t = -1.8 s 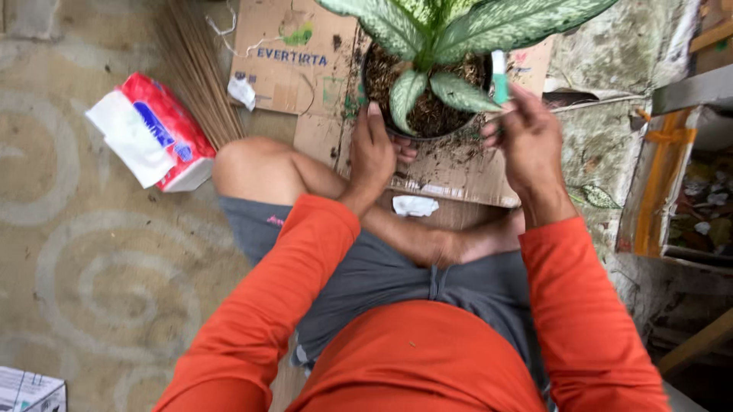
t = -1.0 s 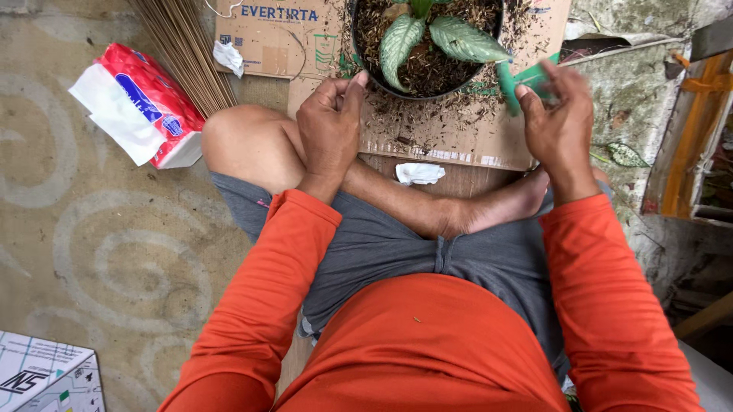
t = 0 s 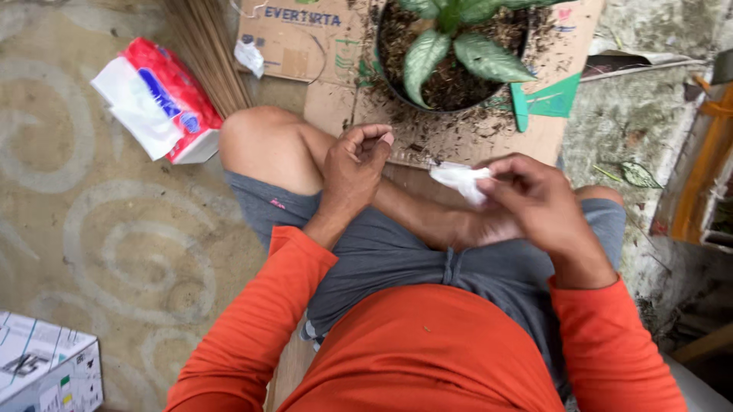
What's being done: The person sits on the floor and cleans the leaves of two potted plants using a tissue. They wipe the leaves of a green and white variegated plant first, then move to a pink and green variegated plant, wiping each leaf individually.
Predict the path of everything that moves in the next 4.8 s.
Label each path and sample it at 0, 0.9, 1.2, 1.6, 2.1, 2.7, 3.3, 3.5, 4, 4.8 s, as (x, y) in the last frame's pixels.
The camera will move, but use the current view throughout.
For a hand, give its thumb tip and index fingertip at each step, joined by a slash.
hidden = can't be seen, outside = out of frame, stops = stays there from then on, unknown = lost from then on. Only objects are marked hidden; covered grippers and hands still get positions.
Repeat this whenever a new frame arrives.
potted green and white variegated plant: (451, 41) (451, 41) (451, 41) (451, 41) (441, 25) (447, 20) (449, 19) outside (452, 41) (448, 28)
crumpled white tissue: (462, 181) (518, 168) (528, 175) (547, 134) (433, 29) (406, 70) (433, 28) (431, 35) (421, 44) (402, 61)
left hand: (389, 138)/(390, 129) (501, 127)/(454, 45) (490, 136)/(463, 130) (380, 66)/(415, 66) (436, 93)/(439, 23) (413, 108)/(427, 40) (412, 95)/(415, 31) (415, 91)/(416, 37) (411, 129)/(409, 114) (399, 117)/(417, 64)
right hand: (486, 186)/(483, 180) (518, 182)/(525, 164) (530, 187)/(533, 171) (553, 134)/(551, 128) (459, 43)/(448, 27) (445, 69)/(425, 48) (452, 50)/(446, 25) (446, 68)/(437, 32) (447, 107)/(440, 77) (434, 89)/(409, 58)

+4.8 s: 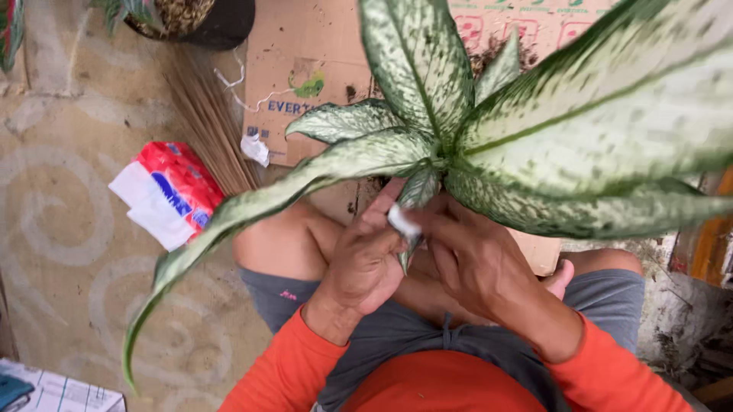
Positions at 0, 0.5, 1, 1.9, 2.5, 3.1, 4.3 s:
crumpled white tissue: (403, 221) (407, 242) (409, 189) (481, 314) (566, 277) hidden (518, 289)
left hand: (403, 245)/(418, 192) (366, 203)/(414, 177) (324, 184)/(417, 168) (335, 223)/(364, 195) (389, 196)/(379, 147) (370, 204)/(442, 182) (361, 231)/(415, 209)
right hand: (434, 238)/(409, 211) (443, 262)/(416, 238) (438, 215)/(419, 188) (511, 317)/(464, 303) (567, 261)/(558, 239) (495, 199)/(492, 178) (539, 299)/(511, 277)

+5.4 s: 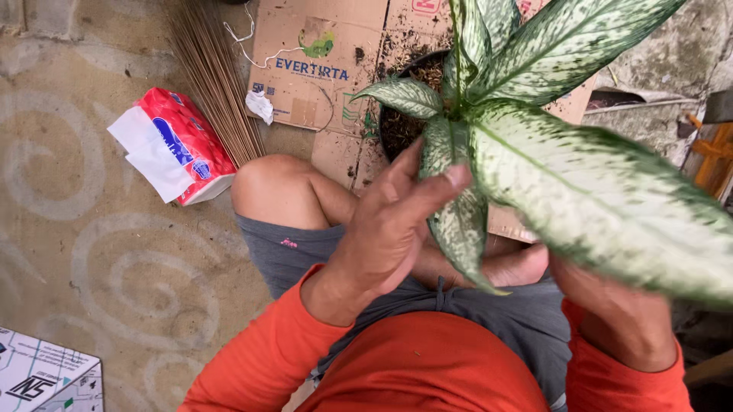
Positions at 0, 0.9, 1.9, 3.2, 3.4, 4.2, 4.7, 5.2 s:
potted green and white variegated plant: (458, 112) (457, 105) (462, 99) (457, 125) (452, 124) (443, 129) (449, 129) (454, 116)
crumpled white tissue: hidden (444, 125) (448, 127) (383, 243) (388, 312) (374, 206) (365, 360) (606, 274)
left hand: (447, 183)/(460, 147) (415, 230)/(428, 158) (413, 213)/(436, 137) (326, 143)/(434, 141) (370, 150)/(437, 141) (326, 152)/(414, 165) (329, 149)/(402, 139) (426, 194)/(388, 151)
right hand: (558, 207)/(556, 179) (472, 160)/(464, 133) (472, 147)/(454, 123) (411, 262)/(386, 236) (429, 307)/(389, 290) (412, 227)/(385, 194) (422, 357)/(365, 352) (615, 285)/(611, 253)

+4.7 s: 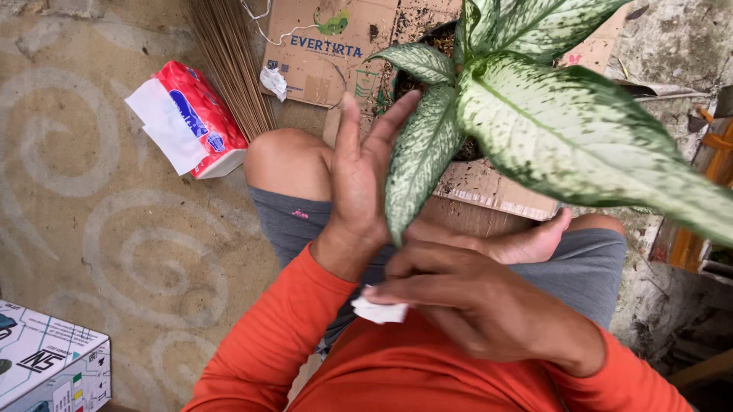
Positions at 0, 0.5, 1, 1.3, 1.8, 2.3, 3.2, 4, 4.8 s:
potted green and white variegated plant: (465, 87) (467, 86) (463, 85) (485, 81) (480, 78) (471, 86) (478, 86) (478, 86) (445, 96)
crumpled white tissue: (379, 308) (620, 226) (546, 200) (507, 170) (452, 127) (443, 141) (559, 148) (680, 205) (659, 198)
left hand: (346, 106)/(417, 101) (438, 167)/(401, 123) (393, 103)/(376, 68) (449, 151)/(455, 127) (438, 158)/(432, 146) (393, 118)/(425, 100) (395, 153)/(449, 152) (446, 216)/(467, 225) (386, 95)/(390, 92)
right hand: (435, 308)/(381, 297) (628, 237)/(624, 205) (562, 203)/(541, 175) (515, 129)/(512, 134) (472, 141)/(457, 131) (475, 144)/(450, 127) (588, 163)/(580, 151) (688, 184)/(671, 162) (664, 203)/(656, 177)

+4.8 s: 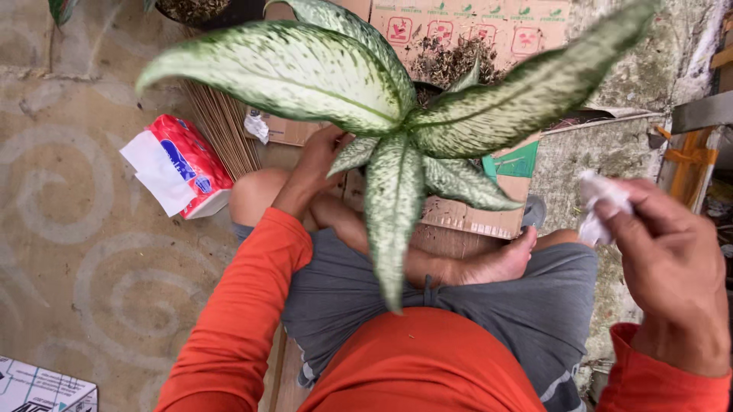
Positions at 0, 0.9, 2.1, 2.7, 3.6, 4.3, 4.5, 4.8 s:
potted green and white variegated plant: (412, 128) (405, 133) (404, 131) (409, 131) (408, 113) (401, 123) (408, 129) (408, 130)
crumpled white tissue: (600, 206) (406, 144) (342, 217) (383, 159) (403, 122) (357, 171) (347, 226) (353, 256)
left hand: (358, 131)/(362, 128) (382, 217)/(389, 155) (294, 151)/(391, 149) (299, 150)/(387, 145) (302, 149)/(391, 147) (319, 151)/(371, 146) (281, 154)/(379, 145) (281, 145)/(381, 138)
right hand: (605, 210)/(595, 188) (430, 157)/(411, 133) (374, 238)/(347, 208) (406, 182)/(391, 154) (424, 145)/(409, 118) (386, 195)/(363, 168) (376, 248)/(351, 215) (381, 271)/(350, 243)

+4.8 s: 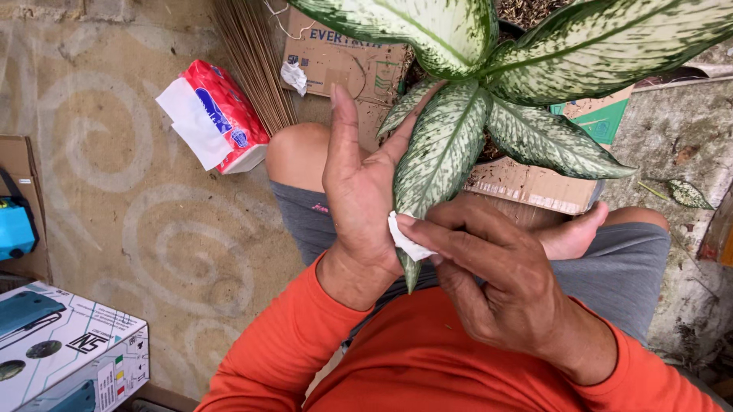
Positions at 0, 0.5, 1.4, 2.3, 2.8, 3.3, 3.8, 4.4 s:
potted green and white variegated plant: (481, 82) (487, 78) (485, 76) (485, 76) (455, 84) (463, 77) (486, 88) (505, 101)
crumpled white tissue: (409, 237) (517, 132) (428, 332) (484, 337) (619, 228) (667, 197) (687, 204) (633, 193)
left hand: (328, 96)/(451, 91) (318, 115)/(462, 87) (288, 108)/(432, 73) (261, 84)/(318, 61) (376, 77)/(387, 73) (434, 144)/(437, 122) (474, 19)/outside (503, 43)/(524, 24)
right hand: (440, 255)/(408, 223) (534, 140)/(504, 102) (489, 314)/(437, 299) (542, 322)/(486, 322) (631, 236)/(624, 202) (684, 210)/(676, 183) (700, 212)/(691, 183) (652, 197)/(636, 177)

